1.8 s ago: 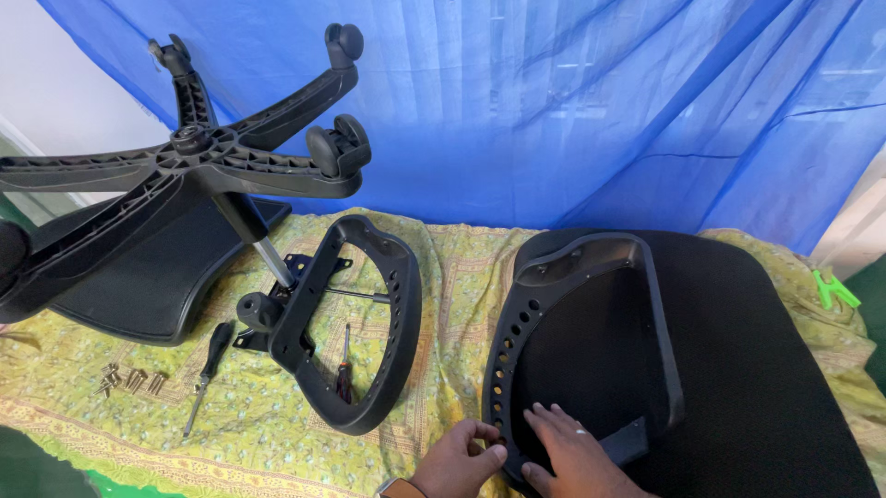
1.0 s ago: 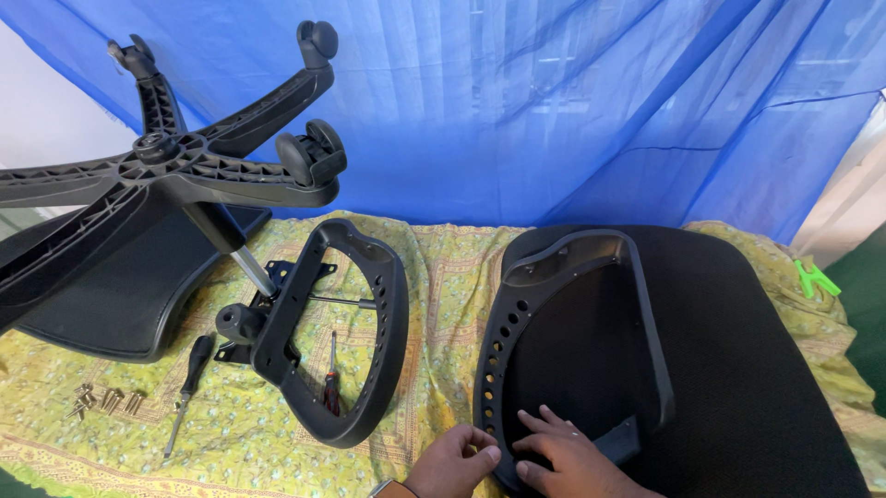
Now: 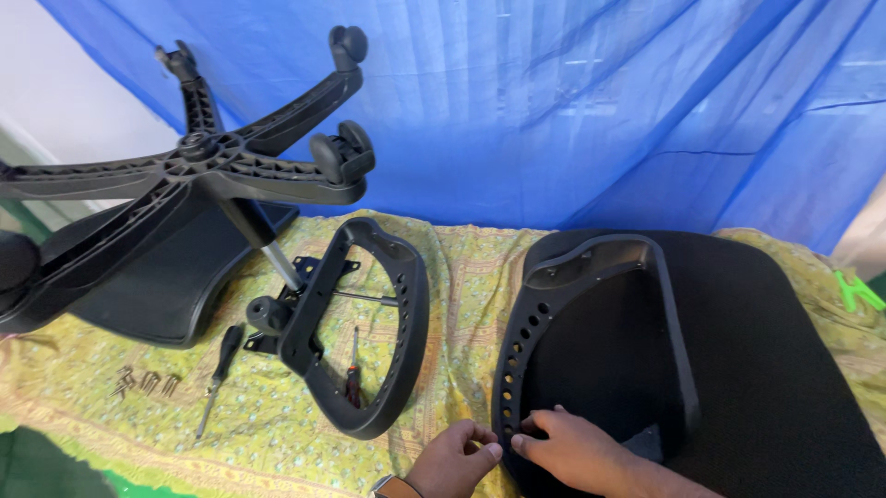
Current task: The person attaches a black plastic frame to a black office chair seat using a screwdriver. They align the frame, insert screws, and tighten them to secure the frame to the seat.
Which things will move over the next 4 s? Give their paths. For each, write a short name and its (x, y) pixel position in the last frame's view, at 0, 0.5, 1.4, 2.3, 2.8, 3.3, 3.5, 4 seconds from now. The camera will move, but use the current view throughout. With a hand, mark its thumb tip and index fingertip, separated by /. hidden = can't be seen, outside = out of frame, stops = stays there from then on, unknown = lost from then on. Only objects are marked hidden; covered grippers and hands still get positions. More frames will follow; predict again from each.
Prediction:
red-handled screwdriver: (353, 371) (353, 371) (378, 330) (385, 316) (502, 343) (702, 352) (719, 371) (767, 374)
black plastic armrest frame: (518, 346) (518, 346) (518, 346) (518, 346) (518, 346) (527, 341) (521, 351) (555, 358)
left hand: (498, 448)/(490, 445) (387, 403)/(388, 404) (375, 344)/(365, 331) (387, 313)/(379, 315) (494, 330)/(507, 329) (525, 419)/(497, 406) (514, 410)/(482, 399) (535, 431)/(517, 417)
right hand: (513, 440)/(524, 432) (431, 378)/(451, 376) (395, 344)/(398, 336) (410, 340)/(424, 295) (501, 382)/(518, 378) (700, 385)/(721, 408) (707, 401)/(734, 428) (715, 418)/(743, 422)

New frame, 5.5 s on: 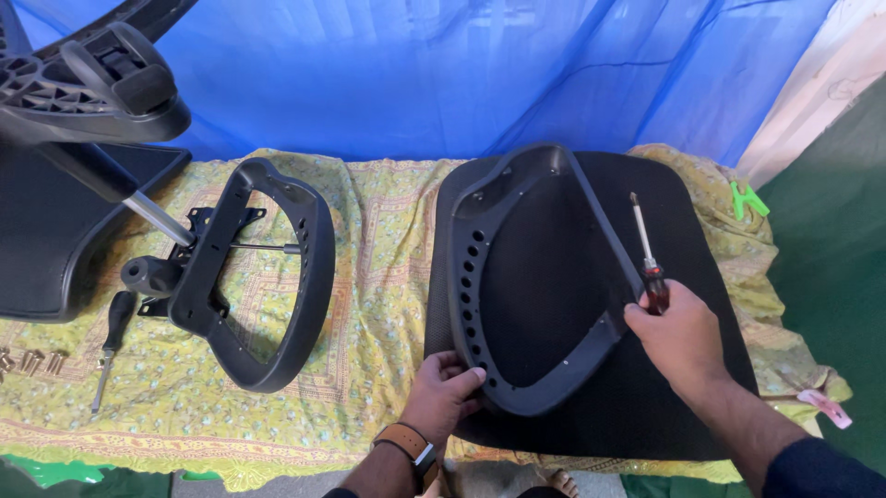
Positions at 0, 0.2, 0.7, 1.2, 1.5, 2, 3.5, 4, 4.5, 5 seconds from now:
red-handled screwdriver: (651, 267) (658, 276) (623, 263) (493, 339) (498, 332) (500, 329) (508, 320) stops
black plastic armrest frame: (468, 281) (476, 281) (477, 285) (486, 274) stops
black plastic armrest frame: (316, 274) (316, 274) (316, 274) (316, 274) (316, 274) (316, 256) (435, 270) (437, 273) (435, 261) (354, 252)
left hand: (479, 369)/(465, 355) (482, 365)/(465, 352) (488, 371)/(463, 368) (455, 365)/(455, 374) (417, 385)/(418, 388) (253, 358)/(288, 361) (362, 356)/(381, 346) (371, 361)/(392, 357) (357, 377)/(364, 366) (293, 341)/(299, 330)
right hand: (629, 304)/(649, 309) (637, 313)/(654, 316) (611, 292)/(632, 294) (495, 362)/(505, 361) (496, 355)/(516, 364) (499, 349)/(522, 366) (505, 342)/(524, 359) (506, 340)/(522, 360) stops

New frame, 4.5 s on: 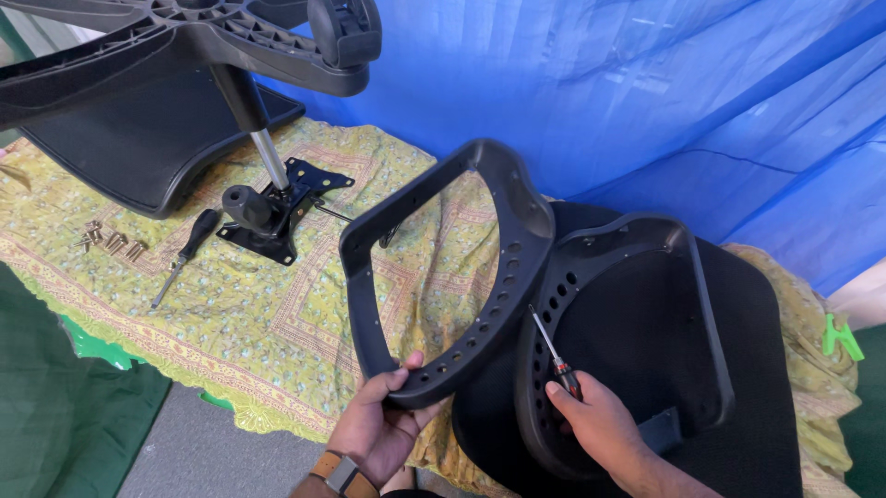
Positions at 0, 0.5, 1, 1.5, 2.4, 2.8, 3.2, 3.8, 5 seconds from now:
red-handled screwdriver: (559, 365) (559, 369) (560, 368) (598, 372) (826, 472) (804, 468) (800, 414) (732, 411) (699, 424)
black plastic armrest frame: (504, 290) (426, 256) (404, 272) (408, 278) stops
black padded chair seat: (630, 353) (630, 353) (630, 353) (630, 353) (653, 391) (634, 388) (647, 386) stops
left hand: (399, 374)/(406, 366) (346, 319)/(353, 311) (330, 320)/(325, 321) (419, 347)/(433, 371) (483, 375)/(457, 375) (425, 415)/(415, 362) (424, 401)/(417, 364) (563, 420)/(569, 382) outside/(591, 461)
right hand: (548, 384)/(558, 408) (550, 386)/(559, 412) (550, 386)/(558, 411) (584, 387)/(598, 402) (800, 479)/outside (783, 481)/(804, 490) (772, 429)/(773, 438) (715, 409)/(731, 387) (693, 430)/(691, 381)

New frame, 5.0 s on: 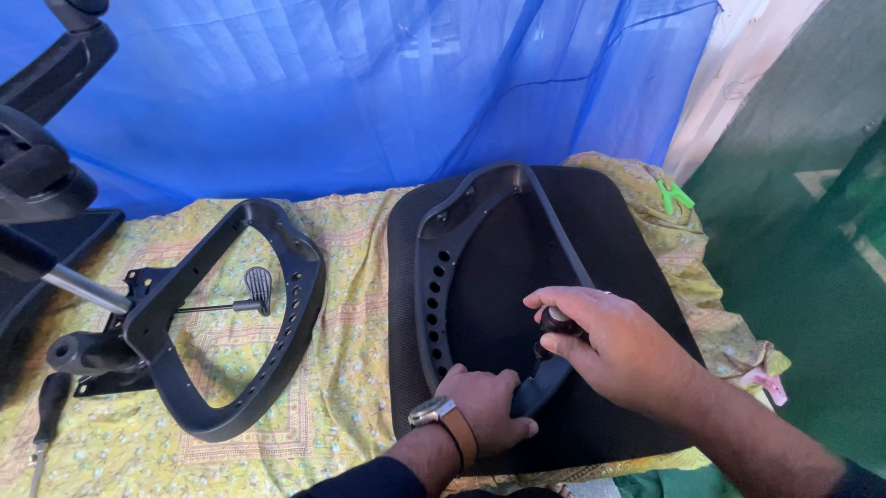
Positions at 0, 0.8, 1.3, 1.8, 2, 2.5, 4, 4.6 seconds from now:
red-handled screwdriver: (550, 333) (548, 339) (551, 338) (549, 343) (551, 342) (547, 346) (547, 345) (538, 349)
left hand: (530, 433)/(508, 403) (528, 389)/(524, 384) (532, 389)/(528, 387) (530, 383)/(529, 386) (529, 383)/(528, 384) (529, 385)/(525, 383) (527, 392)/(526, 381) (521, 390)/(524, 379)
right hand: (547, 342)/(532, 301) (551, 349)/(531, 302) (552, 348)/(533, 299) (555, 351)/(529, 309) (559, 354)/(534, 311) (556, 356)/(530, 313) (547, 352)/(549, 311) (538, 358)/(532, 326)

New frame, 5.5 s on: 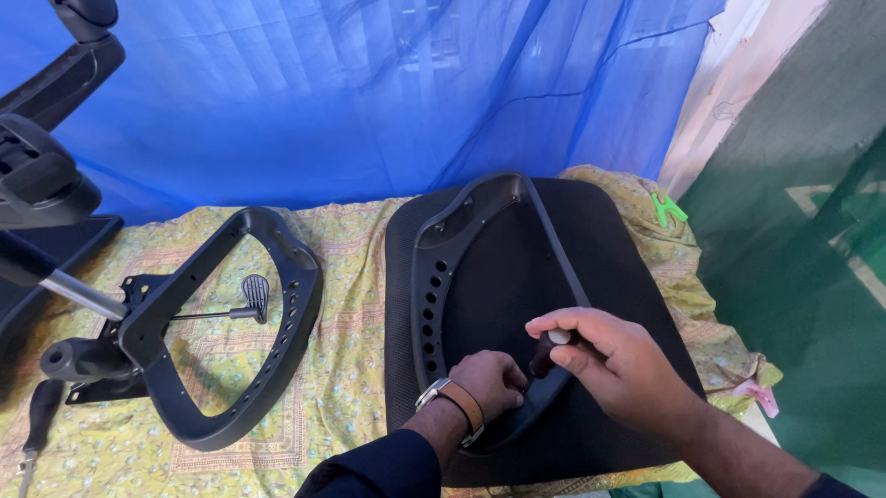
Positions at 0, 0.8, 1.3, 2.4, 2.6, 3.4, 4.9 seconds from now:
right hand: (553, 354)/(537, 325) (545, 354)/(519, 325) (543, 348)/(526, 316) (529, 351)/(521, 314) (547, 348)/(531, 311) (544, 345)/(533, 319) (530, 336)/(539, 324)

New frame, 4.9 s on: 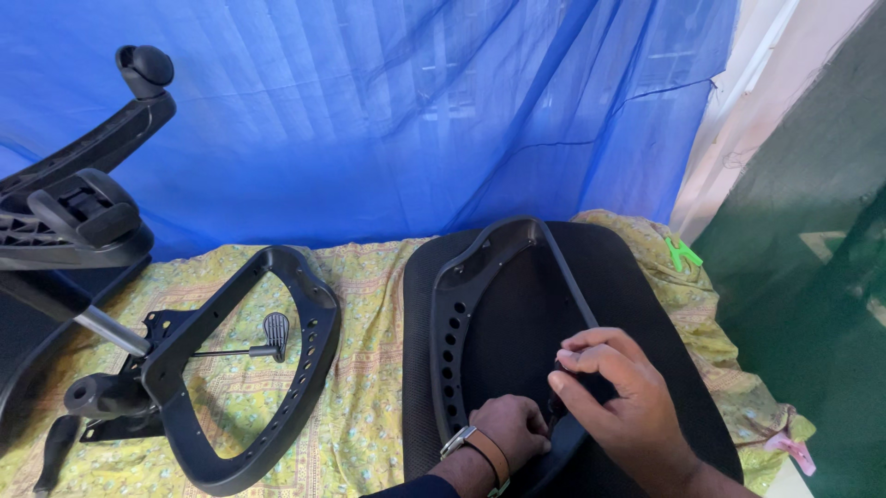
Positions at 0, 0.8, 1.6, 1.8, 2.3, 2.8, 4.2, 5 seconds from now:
right hand: (556, 379)/(565, 366) (552, 383)/(551, 375) (545, 379)/(544, 362) (551, 373)/(554, 358) (551, 377)/(569, 369) (559, 388)/(555, 374) stops

